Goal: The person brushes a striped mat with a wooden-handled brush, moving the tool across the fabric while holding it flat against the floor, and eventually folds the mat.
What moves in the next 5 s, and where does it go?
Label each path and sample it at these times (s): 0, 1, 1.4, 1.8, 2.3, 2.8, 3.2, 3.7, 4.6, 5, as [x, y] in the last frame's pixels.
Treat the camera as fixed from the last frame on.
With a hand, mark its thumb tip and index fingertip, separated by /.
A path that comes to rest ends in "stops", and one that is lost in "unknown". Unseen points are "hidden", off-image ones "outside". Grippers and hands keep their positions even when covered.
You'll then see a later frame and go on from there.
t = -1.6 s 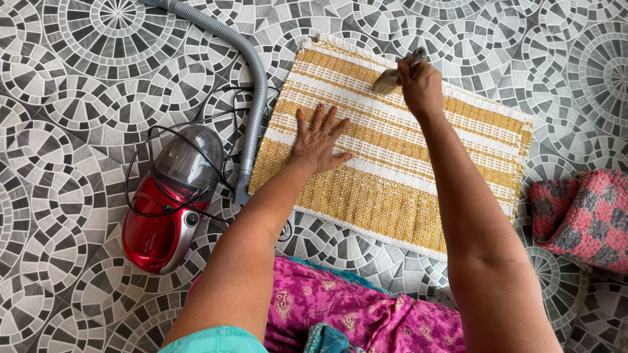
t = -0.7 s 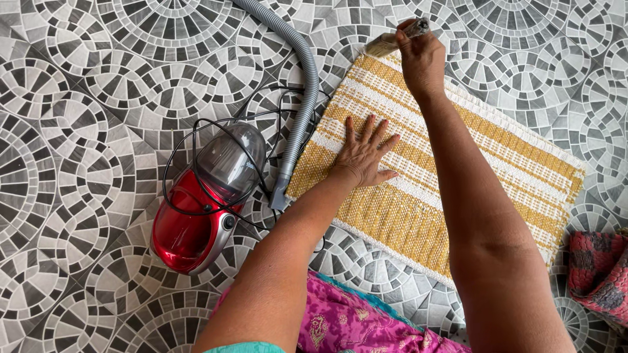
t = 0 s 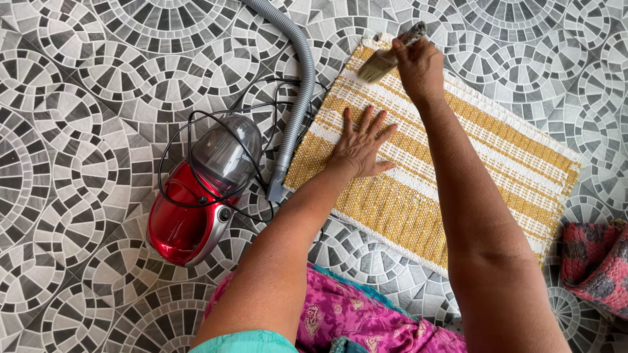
wooden-handled paint brush: [391, 54] [467, 126] [502, 140] [546, 162] [572, 187] [599, 197] [577, 188] [554, 178] [480, 127] [438, 93]
left hand: [394, 166]/[396, 124] [405, 148]/[409, 115] [410, 154]/[414, 116] [413, 157]/[414, 118] [481, 211]/[483, 162] [486, 204]/[484, 161] [482, 201]/[479, 160] [468, 181]/[477, 159] [434, 190]/[435, 156] [432, 187]/[434, 153]
right hand: [394, 40]/[397, 50] [480, 117]/[475, 122] [511, 135]/[506, 139] [557, 156]/[548, 164] [582, 185]/[576, 188] [615, 194]/[608, 201] [596, 185]/[585, 190] [572, 174]/[561, 175] [484, 121]/[482, 124] [439, 86]/[444, 89]

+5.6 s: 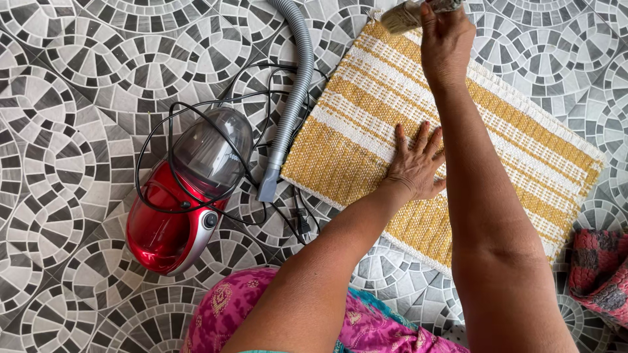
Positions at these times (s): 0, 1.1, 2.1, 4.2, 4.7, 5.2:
wooden-handled paint brush: [418, 12] [405, 63] [481, 112] [550, 216] [563, 243] [525, 222]
left hand: [449, 181]/[453, 144] [443, 183]/[448, 144] [433, 182]/[434, 146] [470, 230]/[476, 193] [465, 234]/[476, 193] [524, 243]/[535, 216]
right hand: [424, 8]/[430, 8] [419, 49]/[418, 54] [488, 106]/[484, 109] [570, 217]/[571, 211] [585, 242]/[576, 242] [525, 234]/[539, 225]

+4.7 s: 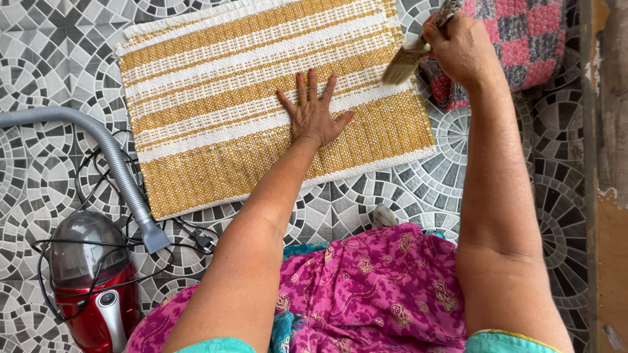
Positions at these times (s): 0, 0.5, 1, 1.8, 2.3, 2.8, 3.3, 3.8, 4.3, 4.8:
wooden-handled paint brush: [419, 46] [364, 66] [352, 53] [302, 65] [273, 65] [237, 70] [214, 78] [182, 85] [143, 103] [134, 119]
left hand: [353, 115]/[332, 76] [379, 83]/[372, 51] [371, 49]/[361, 50] [316, 60]/[307, 58] [285, 62]/[276, 60] [247, 66]/[242, 68] [225, 72]/[219, 75] [184, 75]/[179, 77] [149, 95]/[144, 97] [142, 107]/[132, 110]
right hand: [428, 29]/[431, 34] [372, 75]/[378, 55] [361, 104]/[371, 80] [330, 115]/[336, 94] [329, 105]/[336, 82] [291, 111]/[295, 93] [290, 110]/[293, 87] stops

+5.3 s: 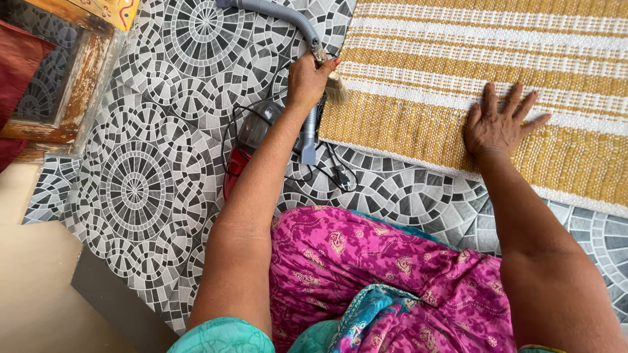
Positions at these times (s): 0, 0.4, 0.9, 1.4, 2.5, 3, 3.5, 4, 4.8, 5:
wooden-handled paint brush: [326, 72] [356, 71] [361, 97] [378, 95] [458, 132] [536, 175] [552, 197] [514, 162] outside outside
left hand: [339, 62]/[325, 68] [371, 82]/[358, 79] [342, 155]/[336, 99] [350, 149]/[350, 95] [373, 155]/[372, 93] [402, 171]/[428, 140] [415, 183]/[440, 152] [407, 210]/[438, 152] [407, 211]/[433, 157] [403, 210]/[435, 160]
right hand: [473, 105]/[488, 84] [350, 100]/[356, 76] [347, 108]/[349, 100] [361, 104]/[364, 96] [435, 139]/[437, 130] [515, 168]/[524, 156] [528, 193]/[548, 186] [496, 163]/[506, 160] [611, 173]/[615, 172] outside

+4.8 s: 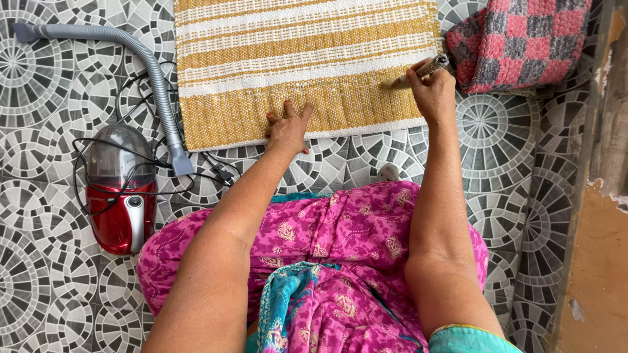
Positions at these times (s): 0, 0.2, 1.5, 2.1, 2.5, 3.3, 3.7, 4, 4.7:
wooden-handled paint brush: [420, 73] [438, 76] [474, 155] outside outside outside outside [487, 0] outside
yellow and white striped mat: [309, 57] [309, 57] [317, 49] [317, 46] [326, 96] [386, 47] [322, 89] [293, 60] [293, 60]
left hand: [307, 153]/[311, 103] [304, 153]/[313, 105] [212, 132]/[219, 108] outside outside outside outside [300, 57]/[276, 20] [318, 48]/[298, 22]
right hand: [409, 72]/[412, 71] [433, 72]/[436, 71] [453, 137]/[453, 125] outside outside outside outside outside outside

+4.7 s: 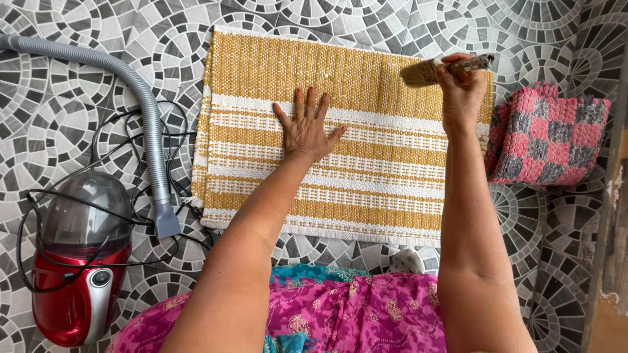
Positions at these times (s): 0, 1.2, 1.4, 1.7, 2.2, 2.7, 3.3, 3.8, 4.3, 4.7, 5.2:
wooden-handled paint brush: [444, 70] [415, 90] [402, 110] [402, 127] [415, 148] [406, 182] [439, 166] [447, 119] [439, 81] [434, 72] [416, 91]
left hand: [345, 126]/[326, 94] [367, 141]/[369, 113] [371, 166]/[362, 130] [371, 175]/[359, 138] [367, 183]/[353, 141] [352, 184]/[339, 141] [352, 178]/[337, 137] stops
right hand: [438, 68]/[445, 61] [409, 94]/[411, 88] [396, 114]/[396, 110] [396, 129]/[397, 127] [411, 147]/[417, 145] [411, 174]/[418, 174] [430, 160]/[438, 160] [445, 116]/[454, 115] [443, 79]/[453, 78] [449, 67]/[464, 68] [420, 87]/[427, 82]

